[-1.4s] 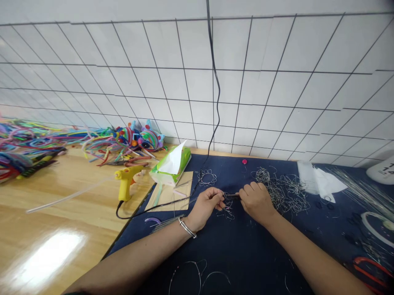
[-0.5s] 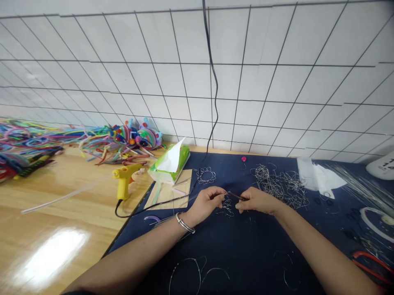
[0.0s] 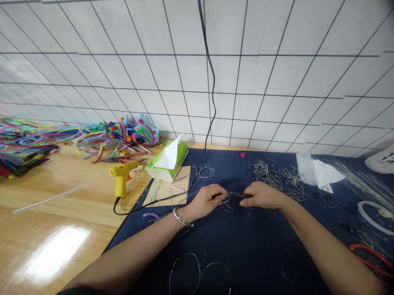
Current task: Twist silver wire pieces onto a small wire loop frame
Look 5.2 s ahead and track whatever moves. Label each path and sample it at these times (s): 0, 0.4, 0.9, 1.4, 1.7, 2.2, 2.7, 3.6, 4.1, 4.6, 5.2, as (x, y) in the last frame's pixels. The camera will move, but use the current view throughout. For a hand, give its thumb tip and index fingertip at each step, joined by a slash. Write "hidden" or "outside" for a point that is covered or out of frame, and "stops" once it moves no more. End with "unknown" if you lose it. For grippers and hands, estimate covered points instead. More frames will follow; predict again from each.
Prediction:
yellow-handled pliers: (242, 195) (242, 194) (241, 195) (240, 195) (238, 195) (237, 193) (238, 191) (233, 194) (238, 188) (240, 187) (238, 193)
left hand: (225, 195)/(229, 198) (224, 196)/(229, 199) (226, 199)/(230, 198) (225, 195)/(224, 199) (223, 191)/(222, 196) (224, 192)/(222, 197) (222, 189)/(221, 194) (216, 184)/(217, 187) (223, 191)/(224, 196) stops
right hand: (243, 204)/(254, 206) (241, 199)/(252, 200) (240, 199)/(252, 201) (238, 199)/(249, 202) (235, 200)/(245, 202) (234, 199)/(245, 201) (236, 195)/(246, 198) (225, 199)/(234, 196) (230, 193)/(235, 193) (236, 192)/(239, 194) (235, 199)/(246, 202)

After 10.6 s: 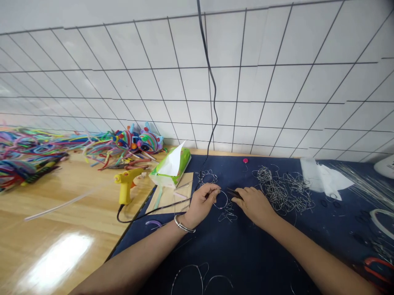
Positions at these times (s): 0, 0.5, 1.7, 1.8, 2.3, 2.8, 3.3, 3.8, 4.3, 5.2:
yellow-handled pliers: (236, 194) (234, 198) (243, 201) (243, 208) (246, 216) (245, 215) (244, 215) (243, 214) (240, 215) (244, 217)
small wire loop frame with twisted pieces: (223, 204) (225, 207) (224, 210) (226, 212) (230, 217) (230, 217) (229, 218) (229, 216) (228, 215) (224, 213)
left hand: (218, 192)/(220, 191) (220, 196)/(224, 194) (220, 198)/(223, 197) (221, 201)/(225, 201) (227, 208)/(229, 211) (227, 208)/(229, 214) (227, 208)/(227, 217) (227, 205)/(230, 209) (225, 203)/(228, 207) (219, 198)/(222, 198)
right hand: (234, 198)/(236, 194) (233, 202)/(239, 203) (238, 204)/(241, 208) (235, 212)/(237, 211) (240, 218)/(239, 221) (240, 217)/(240, 223) (239, 217)/(239, 223) (238, 217)/(239, 223) (236, 218)/(239, 225) (241, 216)/(234, 214)

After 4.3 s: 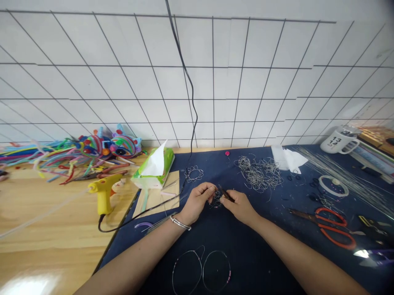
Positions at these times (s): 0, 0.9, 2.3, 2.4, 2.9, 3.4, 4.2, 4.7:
left hand: (213, 188)/(216, 191) (208, 184)/(210, 185) (212, 188)/(215, 191) stops
right hand: (224, 199)/(227, 205) (227, 194)/(221, 196) (225, 195)/(234, 196) stops

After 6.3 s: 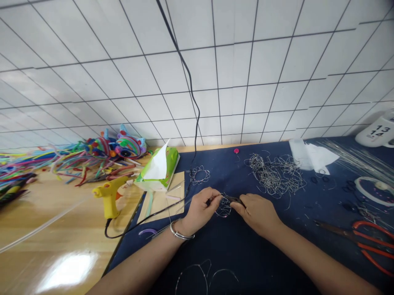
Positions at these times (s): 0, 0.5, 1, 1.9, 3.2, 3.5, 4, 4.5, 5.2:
yellow-handled pliers: (236, 200) (239, 198) (252, 210) stops
small wire loop frame with twisted pieces: (223, 206) (223, 205) (225, 208) (225, 217) stops
expandable silver wire ornament: (256, 163) (256, 163) (257, 165) (212, 176) (206, 179) (208, 180) (207, 172) (210, 173) (211, 174)
left hand: (220, 197)/(220, 200) (218, 197)/(220, 200) (221, 200)/(222, 204) (209, 187)/(205, 175) (196, 182)/(197, 180) (201, 185)/(201, 182) (194, 179)/(193, 179) stops
right hand: (234, 203)/(244, 209) (237, 201)/(246, 204) (262, 172)/(264, 163) (223, 172)/(224, 172) (222, 172)/(224, 176) (216, 179)/(219, 179) (225, 169)/(230, 169) (230, 167)/(234, 167) (232, 168)/(234, 166)

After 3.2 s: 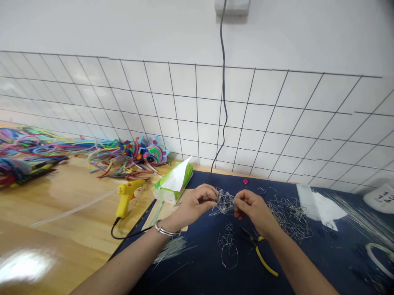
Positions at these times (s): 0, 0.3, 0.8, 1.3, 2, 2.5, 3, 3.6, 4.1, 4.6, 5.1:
expandable silver wire ornament: (223, 202) (224, 203) (226, 196) (227, 197) (228, 198) (227, 200) (227, 199) (226, 203) (226, 199) (248, 187) (262, 183)
left hand: (214, 202)/(215, 201) (218, 206)/(218, 204) (214, 199)/(213, 199) (213, 199)/(211, 198) (214, 200)/(212, 199) (216, 202)/(213, 201) (214, 201)/(212, 200) (218, 206)/(216, 204) (212, 203)/(210, 200) (218, 210)/(222, 201) (221, 215)/(225, 212)
right hand: (238, 199)/(238, 203) (231, 204)/(232, 205) (240, 197)/(244, 198) (244, 196)/(247, 197) (246, 197)/(248, 197) (241, 202)/(242, 201) (243, 200)/(245, 199) (237, 204)/(238, 204) (245, 200)/(245, 198) (263, 187)/(263, 184) (272, 183)/(274, 183)

